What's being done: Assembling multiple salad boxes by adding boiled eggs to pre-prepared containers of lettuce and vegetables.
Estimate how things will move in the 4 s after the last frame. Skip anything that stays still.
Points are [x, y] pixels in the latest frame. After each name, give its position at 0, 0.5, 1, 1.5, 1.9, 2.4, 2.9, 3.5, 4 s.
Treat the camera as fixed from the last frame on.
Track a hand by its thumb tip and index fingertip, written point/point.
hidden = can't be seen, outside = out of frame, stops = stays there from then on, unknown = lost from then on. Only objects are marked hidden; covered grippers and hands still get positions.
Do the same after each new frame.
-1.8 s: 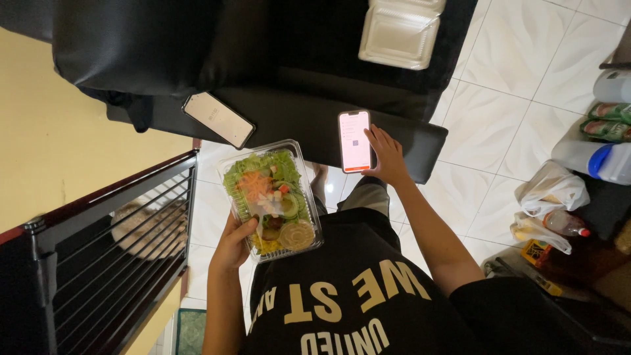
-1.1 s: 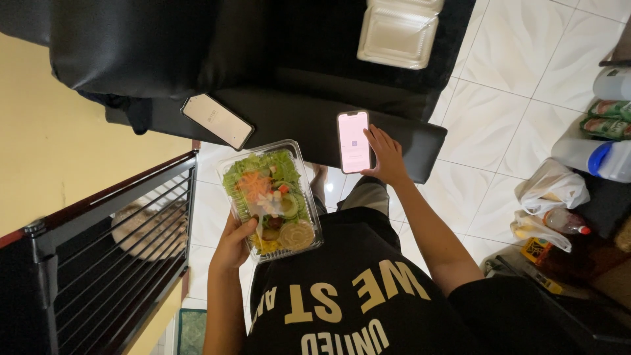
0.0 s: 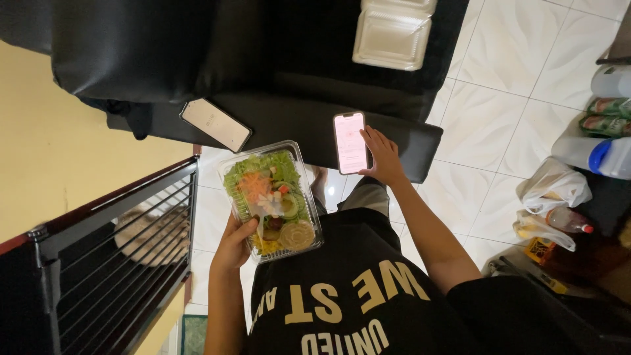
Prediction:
clear clamshell salad box: [270, 201] [334, 215] [591, 310] outside outside outside outside outside outside
left hand: [257, 219]/[250, 190] [333, 226]/[315, 180] [573, 309]/[548, 251] outside outside outside outside outside outside
right hand: [359, 173]/[360, 132] [390, 134]/[381, 121] [560, 237]/[549, 240] outside outside outside outside outside outside

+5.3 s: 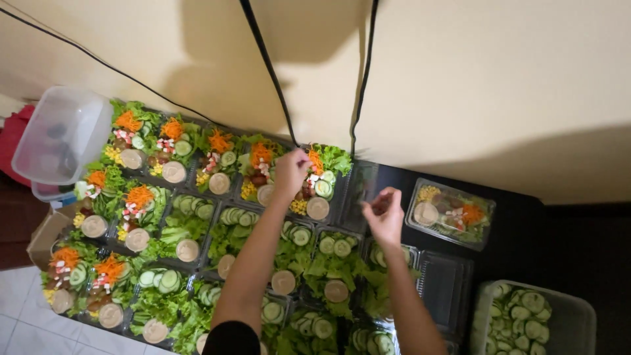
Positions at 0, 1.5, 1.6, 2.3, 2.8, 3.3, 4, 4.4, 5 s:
clear clamshell salad box: [451, 213] [446, 214] [445, 212] [442, 213] [441, 216] [451, 215] [454, 232] [454, 232] hidden
left hand: [314, 164]/[310, 161] [408, 226]/[386, 204] [420, 215]/[401, 196] [415, 203]/[403, 185] [417, 206]/[404, 192] [434, 235]/[423, 215] outside unknown
right hand: [363, 206]/[381, 196] [475, 204]/[492, 202] [475, 203]/[489, 195] [469, 202]/[481, 196] [464, 202]/[479, 196] [497, 242]/[511, 231] outside/[573, 353] outside outside

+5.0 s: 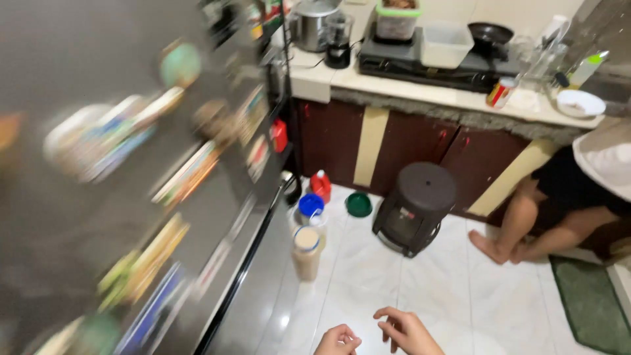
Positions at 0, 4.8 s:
left hand: [357, 341]/[350, 339] [529, 354]/[487, 329]
right hand: [377, 323]/[371, 321] [440, 228]/[436, 224]

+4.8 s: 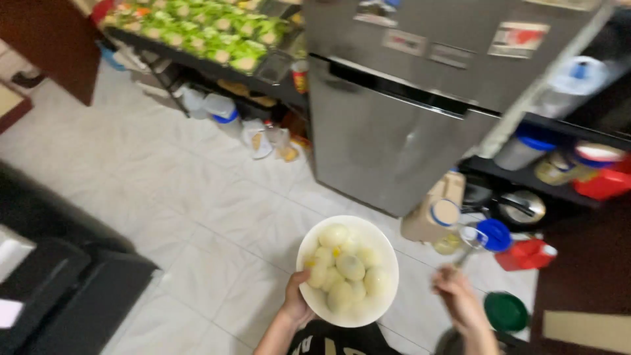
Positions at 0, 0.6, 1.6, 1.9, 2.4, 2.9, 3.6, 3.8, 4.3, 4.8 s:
white bowl of boiled eggs: [347, 270] [236, 129] [268, 95] [283, 86] [287, 82] [297, 67] [303, 71] stops
small kitchen knife: [463, 258] [277, 103] [278, 119] [293, 109] [293, 106] [295, 93] [339, 107] [339, 98] [330, 128] [382, 253]
open red can with spoon: [300, 75] [300, 75] [293, 41] [313, 17] stops
plastic tub of cucumber slices: hidden [324, 55] [324, 55] [325, 53] [328, 57] [328, 26] [270, 50] [261, 69] [250, 122] [345, 148]
gray lower refrigerator door: [389, 143] [389, 143] [389, 143] [389, 143] [389, 143] [389, 143] [389, 143] [342, 123] [364, 128] [388, 202]
left hand: [310, 277]/[333, 266] [208, 134]/[229, 134] [298, 52]/[305, 75] [300, 51]/[303, 71] [306, 40]/[309, 41] [302, 6]/[308, 4] [255, 17]/[257, 17] [243, 41]/[243, 37] [226, 102]/[235, 100] [321, 143]/[320, 141]
right hand: [444, 283]/[450, 281] [259, 119]/[260, 126] [265, 112]/[264, 116] [281, 103]/[279, 106] [284, 97]/[284, 101] [297, 87]/[291, 86] [336, 98]/[334, 104] [338, 90]/[338, 95] [315, 119]/[311, 120] [371, 238]/[365, 233]

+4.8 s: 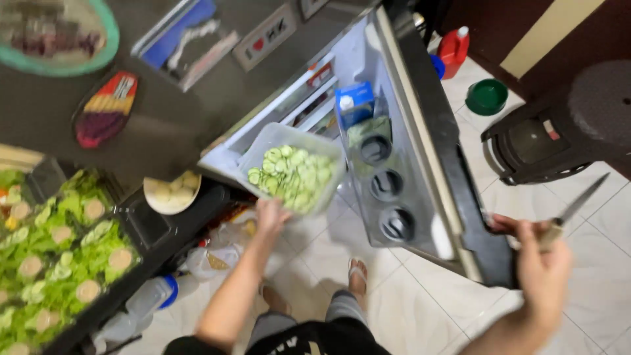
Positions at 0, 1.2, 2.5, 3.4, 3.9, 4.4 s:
white bowl of boiled eggs: [172, 190] [166, 180] [157, 175] stops
small kitchen knife: [564, 219] [371, 200] [97, 175] [160, 182] hidden hidden
gray lower refrigerator door: [429, 163] [255, 186] [165, 142] hidden hidden hidden
peeled boiled egg: hidden hidden [78, 169] [130, 165] [274, 163] [249, 155]
left hand: [279, 199]/[274, 198] [179, 206]/[181, 199] [80, 165]/[89, 160] [136, 161]/[139, 153] [265, 151]/[283, 152] [243, 151]/[261, 153]
right hand: [524, 221]/[499, 222] [345, 200]/[339, 200] [103, 187]/[108, 177] [161, 191]/[162, 182] unknown

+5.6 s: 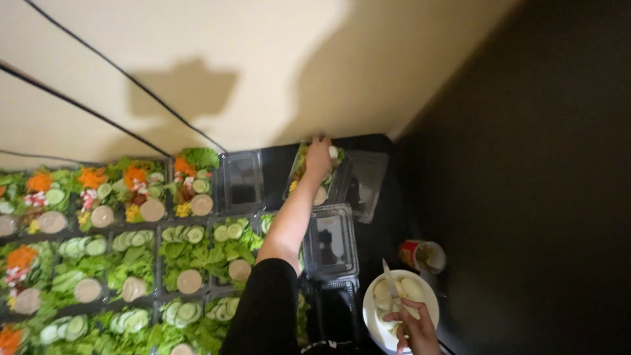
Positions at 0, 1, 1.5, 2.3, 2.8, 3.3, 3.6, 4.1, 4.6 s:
small kitchen knife: [393, 291] [362, 253] [368, 256] [361, 265] [386, 284] [431, 334] [429, 348] outside outside
boiled egg half: hidden [310, 151] [311, 150] [195, 165] stops
peeled boiled egg: hidden hidden hidden hidden hidden hidden [386, 285] [345, 322] [244, 344]
left hand: [337, 163]/[329, 144] [314, 156]/[314, 141] [322, 166]/[318, 144] [200, 161]/[192, 158] [197, 161]/[184, 156] [381, 294]/[384, 284] [391, 292]/[393, 284] [337, 314]/[344, 309] [225, 338]/[235, 327]
right hand: [404, 310]/[399, 303] [369, 266]/[367, 259] [376, 270]/[373, 263] [370, 278]/[369, 272] [393, 304]/[394, 294] outside/[439, 345] outside outside outside

